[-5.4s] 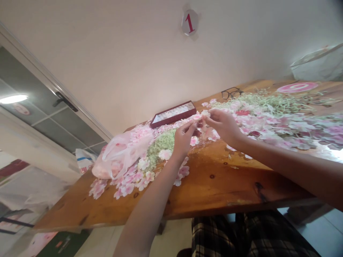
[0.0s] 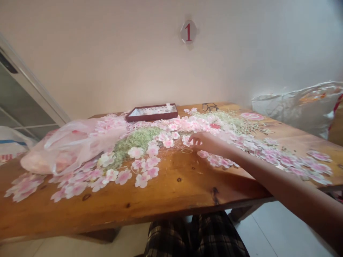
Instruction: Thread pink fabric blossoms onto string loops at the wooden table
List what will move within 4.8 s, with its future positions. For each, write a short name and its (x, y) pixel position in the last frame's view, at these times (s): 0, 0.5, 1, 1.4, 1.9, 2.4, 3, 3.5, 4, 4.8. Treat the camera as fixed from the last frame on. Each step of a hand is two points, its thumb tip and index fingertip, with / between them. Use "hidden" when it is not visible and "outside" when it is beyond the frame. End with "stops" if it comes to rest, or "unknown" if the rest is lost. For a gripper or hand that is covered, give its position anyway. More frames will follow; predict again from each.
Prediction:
pink fabric blossom: hidden (199, 136) (206, 131) (187, 137) (189, 140) (186, 137) (191, 141) (199, 137) hidden hidden
right hand: (193, 144)/(192, 143) (200, 137)/(200, 135) (200, 130)/(200, 131) (194, 138)/(193, 135) (193, 139)/(194, 143) (194, 142)/(193, 146) (193, 139)/(195, 143) (199, 134)/(205, 141) (192, 152)/(192, 146) (195, 146)/(195, 150)

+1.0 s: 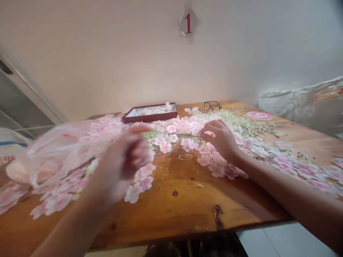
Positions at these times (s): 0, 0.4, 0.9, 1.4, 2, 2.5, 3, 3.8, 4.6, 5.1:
pink fabric blossom: (208, 134) (186, 141) (189, 146) (185, 142) (190, 147) (200, 142) hidden hidden hidden hidden
left hand: (153, 136)/(161, 135) (187, 137)/(184, 134) (188, 141)/(184, 142) (184, 139)/(181, 142) (190, 144)/(183, 147) (183, 138)/(185, 140) (183, 140)/(182, 142) (181, 138)/(180, 141) (191, 144)/(189, 140) (189, 143)/(189, 143)
right hand: (201, 133)/(201, 135) (195, 143)/(193, 139) (193, 144)/(195, 148) (194, 148)/(194, 152) (193, 144)/(196, 149) (200, 138)/(207, 146) (192, 159)/(192, 151) (196, 151)/(196, 156) (195, 143)/(196, 148) (194, 142)/(196, 150)

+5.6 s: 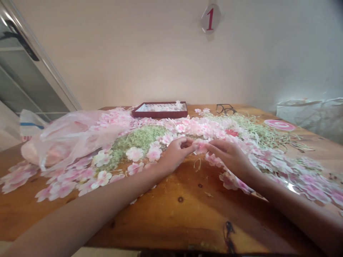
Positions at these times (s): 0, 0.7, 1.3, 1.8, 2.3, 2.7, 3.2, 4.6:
pink fabric blossom: (200, 146) (173, 126) (174, 127) (180, 134) (188, 136) (190, 138) stops
left hand: (198, 143)/(196, 146) (172, 126)/(172, 128) (174, 128)/(173, 131) (181, 134)/(179, 137) (188, 137)/(186, 141) (191, 139)/(191, 140) (191, 140)/(190, 141) (189, 138)/(189, 141)
right hand: (207, 145)/(207, 152) (196, 136)/(195, 137) (198, 129)/(198, 131) (203, 136)/(203, 138) (195, 141)/(195, 144) (196, 142)/(196, 143) (197, 142)/(198, 143) (197, 137)/(198, 141)

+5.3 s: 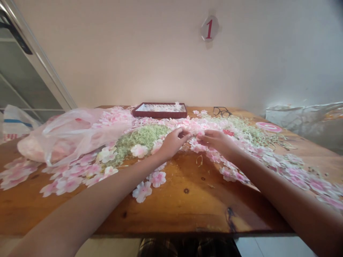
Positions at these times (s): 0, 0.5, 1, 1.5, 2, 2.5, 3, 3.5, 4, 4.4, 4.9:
left hand: (193, 136)/(192, 137) (202, 155)/(204, 157) (192, 135)/(192, 137) (195, 138)/(192, 142) (190, 131)/(192, 135) (183, 140)/(186, 137) (181, 130)/(181, 133) (182, 129)/(182, 127) (195, 136)/(189, 139) (184, 126)/(178, 128) (189, 132)/(182, 134)

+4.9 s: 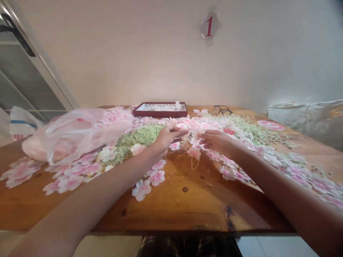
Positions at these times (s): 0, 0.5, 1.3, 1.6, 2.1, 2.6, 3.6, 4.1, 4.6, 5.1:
left hand: (188, 131)/(182, 133) (189, 131)/(187, 132) (190, 132)/(188, 133) (187, 130)/(187, 132) (190, 133)/(189, 133) (196, 135)/(194, 132) (194, 135)/(189, 136) (193, 137)/(189, 138) (191, 135)/(186, 137) (191, 135)/(186, 137)
right hand: (199, 135)/(203, 139) (192, 145)/(194, 146) (198, 135)/(203, 142) (202, 135)/(202, 136) (203, 132)/(203, 134) (199, 133)/(198, 137) (198, 134)/(198, 140) (207, 139)/(205, 141) (206, 130)/(205, 133) (206, 133)/(206, 131)

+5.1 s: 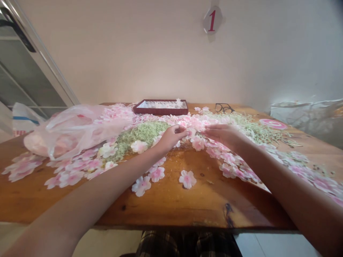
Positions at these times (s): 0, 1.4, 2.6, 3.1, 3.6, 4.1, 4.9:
pink fabric blossom: (191, 132) (195, 127) (196, 131) (191, 131) (197, 131) (200, 127) hidden
left hand: (191, 132)/(186, 134) (194, 132)/(189, 133) (194, 130)/(193, 131) (197, 136)/(196, 137) (195, 132)/(193, 134) (197, 138)/(198, 138) (194, 129)/(191, 138)
right hand: (206, 130)/(206, 128) (202, 126)/(204, 124) (198, 129)/(198, 129) (197, 131)/(192, 125) (199, 134)/(200, 137) (207, 126)/(207, 130) (202, 132)/(206, 138)

